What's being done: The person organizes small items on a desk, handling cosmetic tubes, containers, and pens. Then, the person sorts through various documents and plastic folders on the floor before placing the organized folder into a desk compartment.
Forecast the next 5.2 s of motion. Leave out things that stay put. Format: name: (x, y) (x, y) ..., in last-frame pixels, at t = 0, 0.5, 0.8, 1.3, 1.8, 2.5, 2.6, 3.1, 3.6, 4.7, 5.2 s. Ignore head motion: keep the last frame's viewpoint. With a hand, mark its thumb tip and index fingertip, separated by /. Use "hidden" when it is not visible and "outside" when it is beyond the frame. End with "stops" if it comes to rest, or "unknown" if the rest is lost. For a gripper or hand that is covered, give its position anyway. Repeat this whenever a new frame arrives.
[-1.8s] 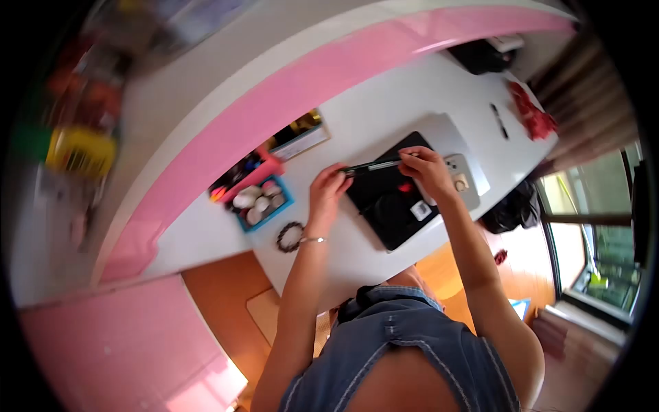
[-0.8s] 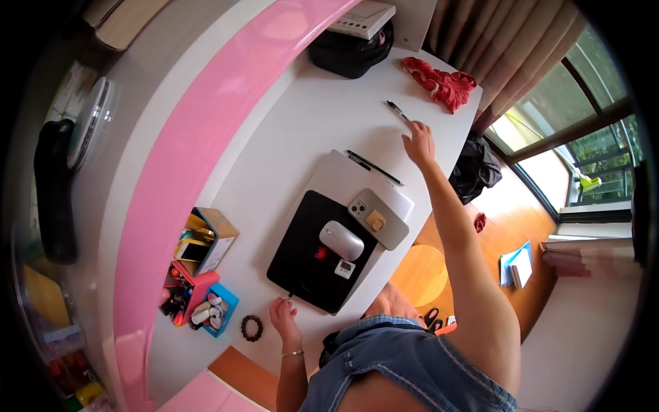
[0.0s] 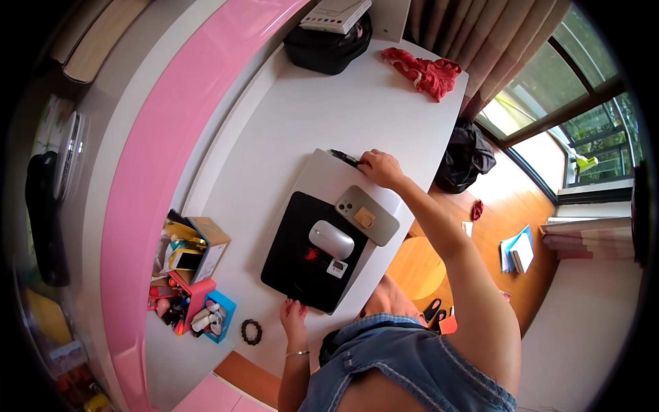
black and white pen: (352, 159) (346, 163) (335, 178) (350, 173) (397, 215) hidden hidden hidden hidden hidden hidden
left hand: (296, 300)/(293, 298) (293, 297)/(292, 295) (283, 310)/(283, 308) (286, 314)/(284, 309) (296, 329)/(295, 321) (460, 324)/(460, 319) (474, 322)/(474, 317) (500, 296)/(499, 293) (550, 252)/(547, 251) (539, 247)/(538, 241) (531, 252)/(526, 248)
right hand: (360, 166)/(363, 164) (353, 170)/(358, 166) (343, 186)/(349, 181) (358, 180)/(356, 176) (450, 265)/(453, 262) (435, 377)/(431, 379) (437, 382)/(432, 383) (465, 379)/(459, 382) (495, 343)/(491, 345) (522, 274)/(515, 275) (522, 264)/(517, 263)

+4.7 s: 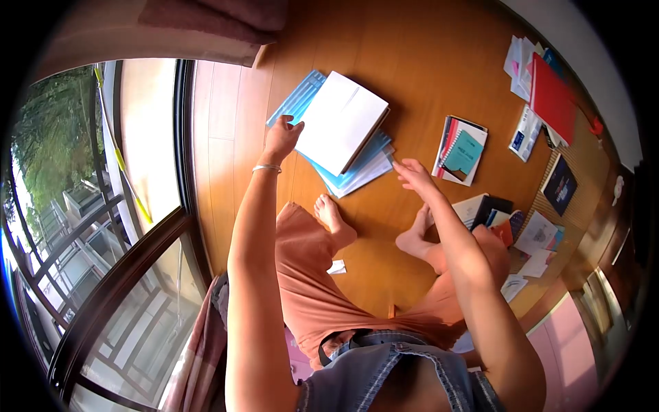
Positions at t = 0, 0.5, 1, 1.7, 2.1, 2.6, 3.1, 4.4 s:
white tablet box: (341, 122) (352, 117) (424, 66) (412, 76) stops
blue striped plastic folder: (304, 108) (304, 108) (328, 126) (315, 126) (288, 155) (292, 162) (291, 165) (330, 143)
clear folder with printed documents: (364, 177) (364, 177) (364, 177) (364, 177) (364, 177) (338, 136) (348, 134) (360, 191)
teal plastic folder: hidden hidden hidden hidden hidden (328, 89) (328, 89) (350, 107)
left hand: (302, 123)/(289, 118) (328, 122)/(324, 123) (274, 118)/(266, 118) (276, 133)/(275, 127) (254, 164)/(250, 156) (259, 171)/(257, 165) (259, 173)/(256, 168) (301, 147)/(299, 144)
right hand: (395, 163)/(402, 161) (369, 136)/(370, 133) (441, 77)/(439, 74) (371, 118)/(382, 103) (338, 152)/(343, 140) (364, 143)/(378, 130) (383, 135)/(384, 131) (364, 131)/(366, 130)

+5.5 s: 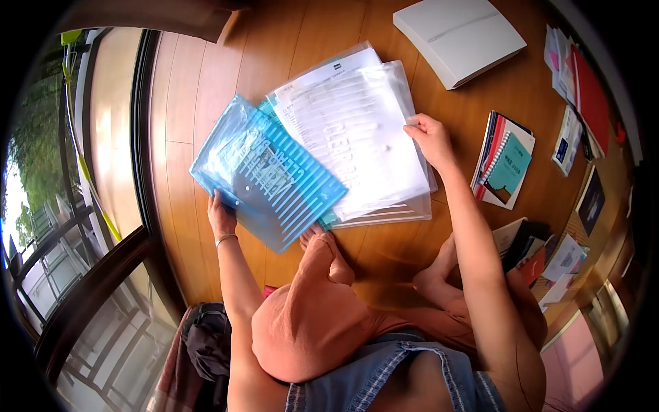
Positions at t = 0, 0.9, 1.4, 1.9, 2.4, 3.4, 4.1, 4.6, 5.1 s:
blue striped plastic folder: hidden (275, 182) (262, 181) (262, 178) (265, 177) (302, 163) (288, 172) (340, 146) (346, 150)
clear folder with printed documents: (326, 74) (326, 74) (356, 127) (360, 128) (371, 98) (237, 127) (259, 82) hidden hidden
clear striped plastic folder: (360, 142) (241, 117) (201, 159) (195, 157) (189, 150) hidden hidden hidden hidden
teal plastic folder: (268, 110) (268, 110) (268, 110) (268, 110) (268, 110) (363, 119) (314, 118) (390, 95) (396, 92)
right hand: (406, 129)/(405, 125) (303, 156)/(301, 143) (391, 130)/(419, 105) (407, 123)/(410, 121) (431, 91)/(430, 84) (364, 141)/(375, 132) (337, 170)/(342, 171) (390, 126)/(396, 133) (381, 155)/(399, 135)

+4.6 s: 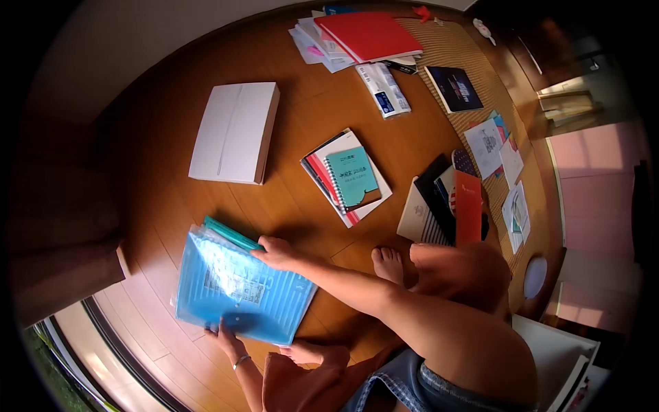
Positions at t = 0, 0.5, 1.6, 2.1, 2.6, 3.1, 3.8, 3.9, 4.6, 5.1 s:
blue striped plastic folder: (242, 288) (244, 290) (232, 284) (235, 286) (228, 292) (243, 224) (275, 169) (268, 192) (314, 226) (307, 208)
clear folder with printed documents: hidden hidden hidden (302, 309) (287, 315) (213, 310) (199, 303) (199, 303) (199, 303) (237, 295)
clear striped plastic folder: hidden hidden hidden hidden hidden (237, 295) (236, 277) (235, 278) (286, 168) (250, 203)
teal plastic folder: (233, 234) (232, 229) (220, 228) (227, 228) (219, 233) (181, 276) stops
left hand: (220, 319)/(208, 318) (210, 311)/(218, 304) (212, 331)/(211, 319) (222, 313)/(219, 306) (218, 312)/(213, 312) (220, 311)/(220, 314) (245, 297)/(208, 304) (243, 296)/(207, 303) (280, 299)/(262, 276) (226, 306)/(202, 315)
right hand: (251, 252)/(262, 249) (261, 276)/(262, 250) (256, 250)/(247, 259) (262, 251)/(258, 251) (250, 267)/(250, 247) (274, 202)/(272, 198) (315, 163)/(310, 158) (310, 181)/(303, 175) (314, 204)/(305, 199) (339, 203)/(327, 191)

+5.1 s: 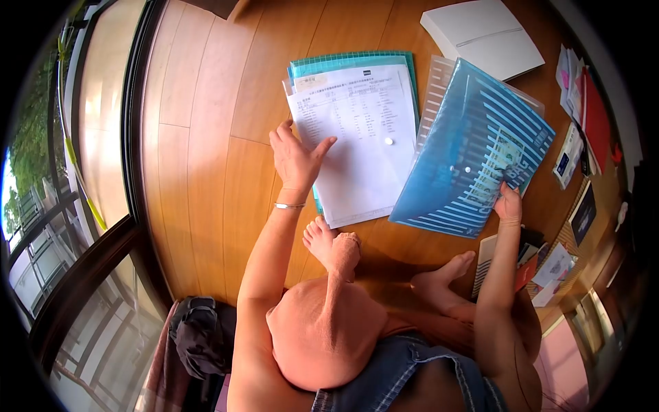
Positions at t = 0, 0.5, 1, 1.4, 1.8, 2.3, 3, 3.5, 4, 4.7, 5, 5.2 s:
blue striped plastic folder: (476, 154) (488, 163) (504, 235) (443, 142) (436, 147) (423, 151) (431, 147) (448, 154) (496, 106) (432, 106) (410, 92) (391, 133)
clear folder with printed documents: (355, 144) (372, 141) (520, 178) (381, 103) (380, 103) (359, 106) (382, 106) (385, 128) (392, 52) (438, 44) outside hidden
clear striped plastic folder: (439, 93) (439, 149) hidden hidden hidden hidden (396, 87) (426, 101) hidden hidden hidden hidden
teal plastic folder: (348, 62) (348, 62) (348, 62) (345, 131) (342, 122) (372, 70) (363, 98) stops
left hand: (328, 140)/(291, 123) (341, 142)/(330, 142) (475, 198)/(488, 167) (320, 135)/(292, 122) (333, 137)/(306, 120) (355, 138)/(348, 123) (371, 134)/(366, 129) (397, 143)/(402, 141) (415, 156)/(388, 107) (339, 132)/(338, 84) (338, 110)/(322, 89) (328, 145)/(318, 130)
right hand: (502, 184)/(501, 165) (507, 185)/(506, 167) (495, 183)/(492, 165) (474, 166)/(477, 150) (461, 163)/(465, 151) (453, 164)/(457, 152) (461, 172)/(462, 159) (468, 173)/(468, 155) (510, 161)/(515, 145) (493, 149)/(492, 137) (466, 156)/(472, 143) (428, 168)/(439, 155)

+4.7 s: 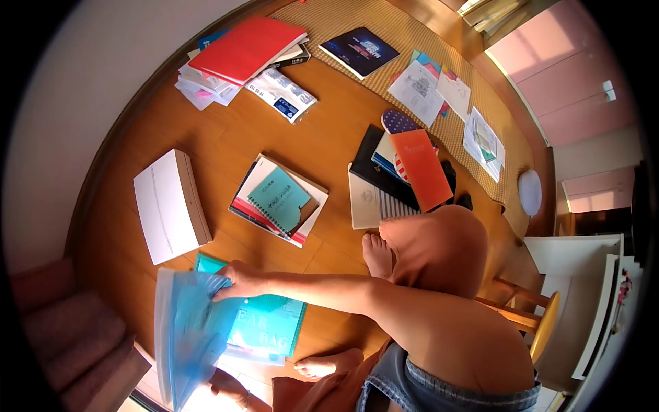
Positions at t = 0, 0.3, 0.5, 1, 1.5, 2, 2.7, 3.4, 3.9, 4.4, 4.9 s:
blue striped plastic folder: (198, 330) (189, 345) (228, 329) (239, 315) (233, 326) (235, 323) (211, 321) hidden hidden hidden hidden
clear folder with printed documents: (162, 319) (129, 335) hidden hidden hidden hidden hidden hidden hidden hidden hidden
teal plastic folder: (263, 314) (263, 314) (263, 314) (238, 305) (214, 296) (192, 286) hidden hidden hidden hidden hidden
left hand: (212, 377)/(193, 359) (202, 373)/(193, 371) (233, 363)/(225, 362) (246, 340)/(236, 345) (241, 348)/(226, 358) (228, 356)/(230, 352) (123, 406)/(114, 365) unknown
right hand: (217, 300)/(212, 290) (221, 324)/(214, 314) (247, 320)/(241, 307) (256, 299)/(252, 286) (249, 303)/(236, 283) (227, 315)/(228, 302) (288, 291)/(228, 234) unknown

